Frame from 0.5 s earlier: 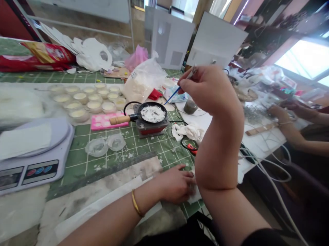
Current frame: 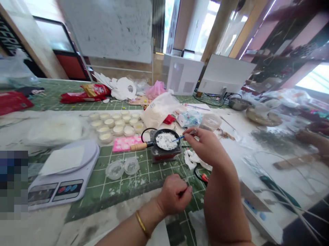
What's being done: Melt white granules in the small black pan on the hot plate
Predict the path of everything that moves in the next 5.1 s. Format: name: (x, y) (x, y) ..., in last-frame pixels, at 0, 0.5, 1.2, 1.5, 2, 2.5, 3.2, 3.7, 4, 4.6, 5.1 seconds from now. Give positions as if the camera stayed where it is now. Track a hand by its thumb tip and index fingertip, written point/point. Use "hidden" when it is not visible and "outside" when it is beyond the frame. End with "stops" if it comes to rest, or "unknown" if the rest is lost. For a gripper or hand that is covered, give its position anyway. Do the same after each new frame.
thin blue stirring stick: (184, 136) (179, 135) (180, 134) (179, 136) (186, 138) (180, 137) (182, 135) (186, 138) (174, 142) (183, 134) (177, 136)
left hand: (191, 189)/(181, 198) (144, 138)/(136, 136) (144, 149)/(138, 154) (144, 148)/(138, 154) (143, 146)/(138, 153) (144, 146)/(138, 153) (146, 145)/(137, 153) (146, 145)/(137, 153) (146, 146)/(137, 153) (146, 145)/(137, 154) (145, 148)/(135, 154)
right hand: (187, 134)/(183, 135) (183, 135)/(179, 137) (184, 132)/(181, 134) (184, 136)/(180, 139) (188, 135)/(185, 139) (184, 136)/(180, 138) (183, 135)/(180, 136) (187, 135)/(186, 140) (179, 139)/(176, 141) (185, 133)/(181, 134) (180, 133)/(177, 136)

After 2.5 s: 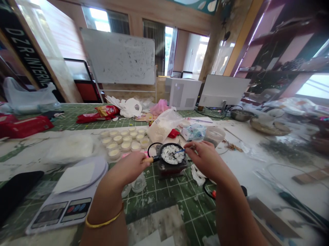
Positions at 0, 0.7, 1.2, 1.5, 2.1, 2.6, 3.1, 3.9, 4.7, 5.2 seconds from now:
thin blue stirring stick: (185, 150) (186, 148) (190, 151) (180, 155) (188, 148) (182, 149) (182, 153) (188, 152) (177, 165) (169, 175)

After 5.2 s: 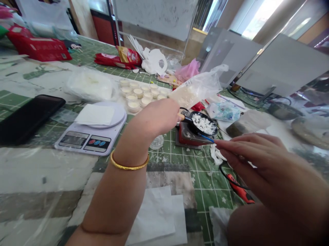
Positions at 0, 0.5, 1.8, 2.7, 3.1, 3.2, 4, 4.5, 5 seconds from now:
thin blue stirring stick: (216, 142) (233, 137) (238, 129) (237, 125) (238, 131) (235, 125) (241, 122) (236, 123) (234, 121)
right hand: (227, 155)/(215, 149) (242, 152)/(232, 141) (247, 126)/(236, 130) (244, 125)/(231, 129) (247, 125)/(235, 131) (248, 124)/(235, 129) (249, 121)/(235, 124) (245, 122)/(230, 125) (241, 122)/(227, 123)

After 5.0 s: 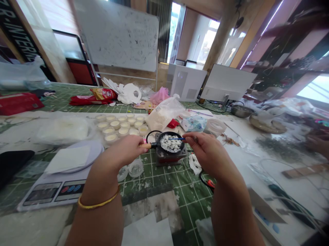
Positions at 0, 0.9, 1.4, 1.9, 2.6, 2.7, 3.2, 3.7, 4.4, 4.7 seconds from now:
thin blue stirring stick: (185, 139) (187, 139) (188, 142) (190, 141) (187, 142) (180, 144) (188, 137) (186, 141) (191, 142) (189, 144)
right hand: (187, 139)/(182, 140) (191, 137)/(187, 139) (193, 139)/(190, 143) (193, 139)/(190, 143) (190, 140)/(185, 142) (187, 141)/(183, 143) (189, 137)/(184, 137) (190, 138)/(186, 141) (192, 139)/(190, 144) (190, 140)/(188, 146)

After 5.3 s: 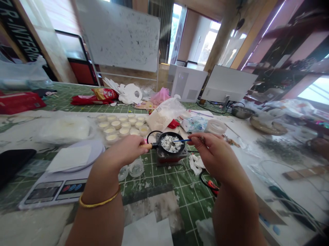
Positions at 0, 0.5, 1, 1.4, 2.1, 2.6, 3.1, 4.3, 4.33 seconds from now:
thin blue stirring stick: (189, 140) (186, 141) (186, 141) (185, 145) (189, 140) (183, 141) (180, 141) (183, 138) (183, 136)
right hand: (190, 140)/(185, 142) (190, 139)/(186, 141) (191, 141)/(187, 145) (190, 141)/(187, 147) (193, 138)/(189, 142) (186, 140)/(182, 143) (182, 141)/(177, 143) (184, 139)/(179, 139) (184, 138)/(179, 137)

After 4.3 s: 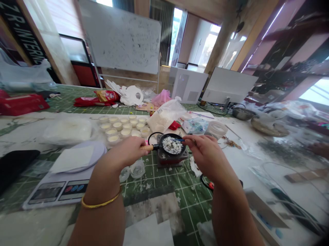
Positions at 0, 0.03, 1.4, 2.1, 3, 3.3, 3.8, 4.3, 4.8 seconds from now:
thin blue stirring stick: (184, 140) (184, 138) (189, 145) (180, 146) (186, 143) (185, 142) (182, 140) stops
right hand: (185, 141)/(180, 141) (185, 140)/(180, 139) (190, 144)/(185, 147) (187, 147)/(181, 149) (192, 143)/(186, 145) (188, 143)/(182, 143) (185, 143)/(179, 142) stops

